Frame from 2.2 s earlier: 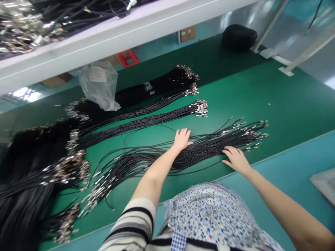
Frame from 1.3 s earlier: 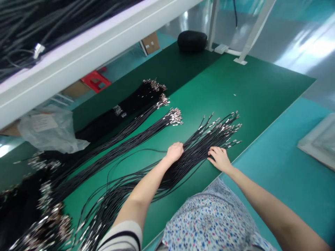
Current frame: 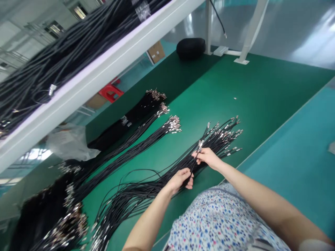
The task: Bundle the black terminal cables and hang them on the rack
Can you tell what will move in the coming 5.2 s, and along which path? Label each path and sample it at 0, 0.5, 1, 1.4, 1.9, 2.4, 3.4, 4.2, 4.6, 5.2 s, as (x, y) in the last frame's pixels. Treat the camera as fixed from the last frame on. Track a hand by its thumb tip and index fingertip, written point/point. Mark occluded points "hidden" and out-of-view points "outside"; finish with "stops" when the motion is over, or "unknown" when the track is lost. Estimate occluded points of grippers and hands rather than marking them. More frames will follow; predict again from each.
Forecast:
bundle of black terminal cables: (167, 178) (171, 183) (168, 185) (170, 182) (168, 178) (163, 178) (180, 171) (192, 162) (187, 173) (184, 177)
left hand: (191, 169)/(193, 173) (198, 169)/(198, 174) (195, 167)/(194, 171) (202, 183)/(204, 187) (184, 158)/(185, 163) (178, 148)/(182, 149) (181, 133)/(182, 138) (206, 135)/(206, 131) (211, 148)/(207, 152) (217, 162)/(216, 164)
right hand: (192, 154)/(194, 155) (202, 162)/(201, 158) (202, 159)/(202, 161) (198, 172)/(199, 175) (201, 137)/(203, 142) (195, 148)/(198, 152) (198, 139)/(199, 139) (207, 132)/(207, 133) (212, 144)/(210, 145) (228, 150)/(230, 154)

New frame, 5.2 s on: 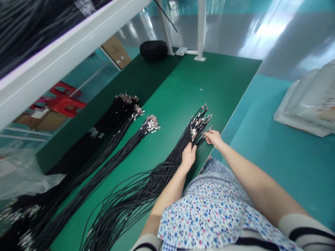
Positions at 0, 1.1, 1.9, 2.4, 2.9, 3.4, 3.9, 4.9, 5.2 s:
bundle of black terminal cables: (170, 169) (167, 171) (162, 171) (164, 169) (164, 172) (161, 174) (158, 177) (159, 172) (160, 172)
left hand: (196, 146)/(196, 148) (193, 152)/(195, 157) (198, 158)/(197, 162) (188, 145)/(185, 149) (185, 146)/(184, 150) (188, 146)/(190, 146) (188, 150)/(190, 149) (176, 142)/(177, 146) (178, 143)/(179, 147)
right hand: (204, 133)/(206, 137) (199, 148)/(201, 151) (204, 146)/(204, 145) (202, 124)/(203, 129) (202, 131)/(205, 129) (196, 141)/(198, 140) (184, 146)/(189, 145) (195, 128)/(201, 130) (193, 134)/(198, 134)

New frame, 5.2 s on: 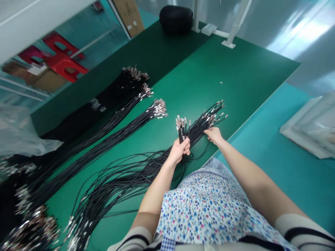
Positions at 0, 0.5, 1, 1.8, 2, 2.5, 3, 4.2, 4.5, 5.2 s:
bundle of black terminal cables: (162, 162) (160, 168) (164, 167) (175, 156) (174, 156) (142, 178) (156, 167) (177, 157) (173, 158) (176, 157)
left hand: (190, 138)/(188, 141) (198, 138)/(199, 138) (200, 152)/(201, 149) (187, 132)/(182, 140) (187, 132)/(181, 140) (114, 171)/(117, 189) (188, 130)/(190, 132) (187, 131)/(186, 133) (183, 127)/(178, 132) (187, 131)/(186, 136)
right hand: (203, 131)/(208, 132) (196, 146)/(200, 147) (216, 123)/(213, 131) (208, 126)/(209, 132) (202, 125)/(206, 131) (197, 128)/(199, 131) (187, 144)/(192, 147) (203, 133)/(204, 135) (199, 127)/(201, 130) (205, 127)/(204, 130)

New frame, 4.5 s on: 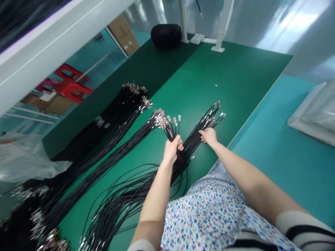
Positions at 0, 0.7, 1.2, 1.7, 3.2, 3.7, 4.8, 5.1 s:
bundle of black terminal cables: (177, 166) (179, 166) (180, 164) (176, 175) (171, 171) (171, 173) (172, 163) (173, 168)
left hand: (182, 135)/(179, 139) (187, 138)/(187, 142) (189, 136)/(186, 144) (196, 150)/(193, 148) (173, 139)/(176, 141) (158, 154)/(161, 163) (169, 136)/(172, 139) (174, 139)/(177, 139)
right hand: (200, 131)/(202, 134) (205, 131)/(205, 134) (215, 122)/(216, 126) (191, 143)/(193, 148) (187, 160)/(192, 162) (196, 126)/(199, 130) (192, 116)/(194, 117) (184, 128)/(190, 130)

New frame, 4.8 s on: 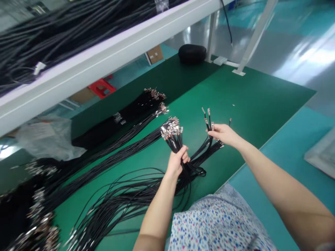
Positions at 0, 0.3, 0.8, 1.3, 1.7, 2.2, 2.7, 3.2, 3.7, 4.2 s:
bundle of black terminal cables: (183, 174) (184, 179) (181, 184) (184, 186) (183, 186) (185, 185) (183, 177) (181, 173) (180, 174) (172, 174)
left hand: (185, 146)/(187, 150) (190, 150)/(191, 150) (190, 155)/(190, 154) (197, 158)/(196, 157) (189, 154)/(190, 158) (196, 156)/(195, 153) (181, 153)/(181, 155) (178, 148)/(177, 153) (170, 147)/(168, 151) (148, 147)/(148, 152)
right hand: (209, 131)/(210, 132) (202, 142)/(206, 144) (190, 160)/(193, 160) (193, 149)/(195, 146) (196, 151)/(196, 149) (194, 139)/(194, 139) (205, 139)/(205, 139) (226, 131)/(229, 132) (253, 149)/(257, 149) (253, 179)/(256, 181)

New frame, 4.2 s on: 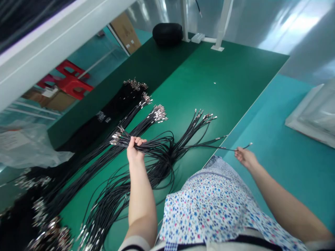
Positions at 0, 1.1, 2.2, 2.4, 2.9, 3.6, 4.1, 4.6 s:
bundle of black terminal cables: (162, 157) (165, 158) (158, 146) (162, 146) (160, 149) (155, 156) (157, 157) (160, 157)
left hand: (134, 135)/(135, 140) (150, 134)/(149, 138) (154, 120)/(155, 118) (157, 121)/(160, 121) (154, 125)/(154, 128) (135, 130)/(135, 136) (143, 139)/(141, 144) (146, 140)/(145, 147)
right hand: (237, 147)/(240, 148) (204, 137)/(204, 139) (146, 110)/(157, 114) (145, 111)/(157, 118) (189, 144)/(190, 149) (190, 142)/(190, 143) (194, 130)/(195, 133) (185, 136)/(185, 140)

